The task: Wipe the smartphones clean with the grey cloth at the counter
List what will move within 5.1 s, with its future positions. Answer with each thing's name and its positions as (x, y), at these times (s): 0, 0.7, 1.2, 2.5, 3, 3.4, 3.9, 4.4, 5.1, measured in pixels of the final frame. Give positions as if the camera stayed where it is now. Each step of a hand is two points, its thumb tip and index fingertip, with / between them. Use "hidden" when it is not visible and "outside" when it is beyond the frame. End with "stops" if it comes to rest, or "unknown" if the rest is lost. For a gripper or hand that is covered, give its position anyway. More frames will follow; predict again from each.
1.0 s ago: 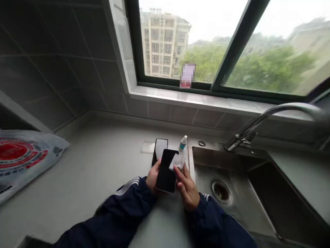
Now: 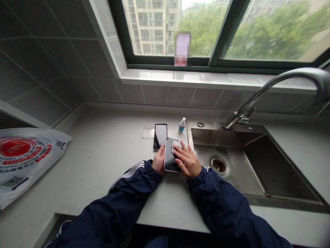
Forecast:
lilac smartphone: (173, 155) (175, 160) (171, 155) (170, 154) (172, 159) (171, 158) (171, 156) (171, 158) (173, 164)
grey cloth: (176, 148) (180, 144) (163, 160) (162, 160) (178, 147) (176, 147) (173, 151) (167, 157) (177, 153)
left hand: (164, 144)/(177, 143) (164, 145)/(181, 143) (157, 142)/(180, 150) (158, 141)/(181, 151) (168, 146)/(181, 149) (167, 147)/(181, 148) (167, 145)/(181, 148) (169, 146)/(183, 152) (165, 145)/(182, 147)
right hand: (178, 160)/(173, 151) (174, 162)/(175, 144) (165, 190)/(159, 170) (163, 189)/(157, 170) (179, 159)/(175, 146) (177, 163)/(172, 151) (173, 170)/(167, 156) (167, 182)/(162, 163) (175, 162)/(173, 147)

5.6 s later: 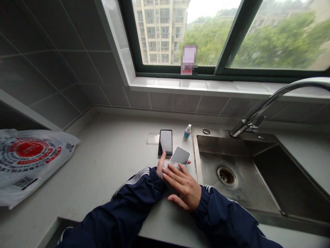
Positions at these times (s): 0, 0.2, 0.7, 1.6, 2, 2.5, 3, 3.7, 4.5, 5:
lilac smartphone: (177, 165) (177, 163) (179, 172) (175, 162) (172, 159) (180, 165) (179, 167) (180, 168) (178, 162) (179, 162)
grey cloth: (170, 168) (170, 168) (181, 165) (191, 156) (193, 159) (197, 157) (186, 153) (183, 158) (177, 167) (178, 166)
left hand: (166, 150)/(188, 160) (165, 150)/(188, 162) (174, 150)/(191, 154) (170, 149)/(185, 154) (168, 150)/(179, 150) (172, 151)/(188, 151) (171, 151)/(180, 148) (169, 150)/(186, 151) (162, 147)/(179, 148) (163, 148)/(180, 149)
right hand: (169, 199)/(163, 176) (169, 199)/(163, 177) (186, 165)/(182, 152) (197, 152)/(195, 152) (199, 151)/(195, 151) (202, 149)/(197, 149) (183, 168)/(180, 154) (179, 180)/(174, 161) (173, 192)/(165, 179) (174, 188)/(167, 177)

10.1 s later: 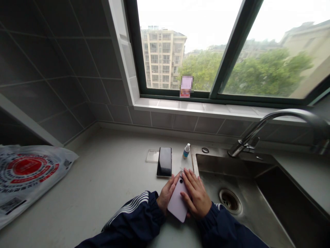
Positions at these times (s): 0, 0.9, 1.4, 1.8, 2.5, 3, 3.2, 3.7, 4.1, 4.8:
lilac smartphone: (179, 198) (179, 198) (178, 194) (179, 193) (180, 193) (180, 192) (180, 192) (179, 191) (178, 187) (178, 188)
grey cloth: (188, 177) (188, 176) (185, 180) (179, 188) (182, 186) (182, 185) (183, 186) (197, 182) (196, 185) (194, 186)
left hand: (173, 174)/(184, 172) (173, 174)/(184, 172) (173, 173)/(184, 170) (173, 175)/(182, 169) (179, 185)/(180, 172) (178, 186)/(178, 172) (177, 185)/(177, 172) (176, 182)/(175, 168) (172, 180)/(183, 171) (173, 180)/(183, 175)
right hand: (184, 192)/(183, 173) (184, 192)/(183, 174) (180, 202)/(174, 185) (184, 200)/(177, 189) (192, 180)/(192, 173) (195, 177)/(195, 179) (198, 177)/(198, 178) (208, 178)/(208, 178) (202, 181)/(201, 182) (197, 180)/(197, 178)

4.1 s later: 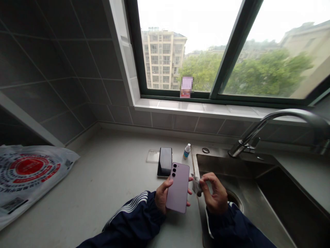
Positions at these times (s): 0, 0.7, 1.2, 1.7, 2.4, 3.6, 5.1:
lilac smartphone: (178, 187) (179, 188) (173, 181) (177, 186) (184, 197) (184, 197) (180, 190)
grey cloth: (197, 185) (195, 186) (193, 177) (199, 200) (202, 204) (202, 201) (210, 171)
left hand: (173, 180)/(184, 172) (173, 180)/(183, 175) (169, 173)/(176, 167) (172, 179)/(183, 171) (179, 191)/(191, 183) (181, 192)/(192, 186) (173, 177)/(189, 180)
right hand: (202, 182)/(202, 182) (198, 180)/(198, 178) (204, 173)/(205, 173) (201, 178)/(200, 176) (202, 175)/(199, 173) (198, 174)/(194, 174) (215, 174)/(209, 168)

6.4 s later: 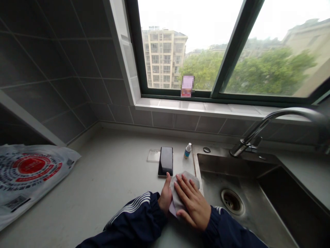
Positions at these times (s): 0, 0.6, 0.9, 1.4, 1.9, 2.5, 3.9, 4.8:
lilac smartphone: (181, 196) (179, 190) (179, 188) (181, 196) (176, 186) (182, 200) stops
grey cloth: (184, 189) (179, 197) (178, 196) (185, 190) (176, 196) (185, 191) (187, 190) (186, 193)
left hand: (171, 173)/(191, 176) (164, 169)/(190, 179) (164, 169)/(190, 179) (169, 172)/(191, 176) (160, 167)/(184, 170) (172, 174)/(191, 176) stops
right hand: (176, 213)/(175, 184) (174, 241)/(166, 201) (174, 237)/(166, 200) (177, 213)/(175, 184) (172, 233)/(165, 204) (183, 199)/(182, 176) (184, 196)/(184, 175) (181, 200)/(182, 177)

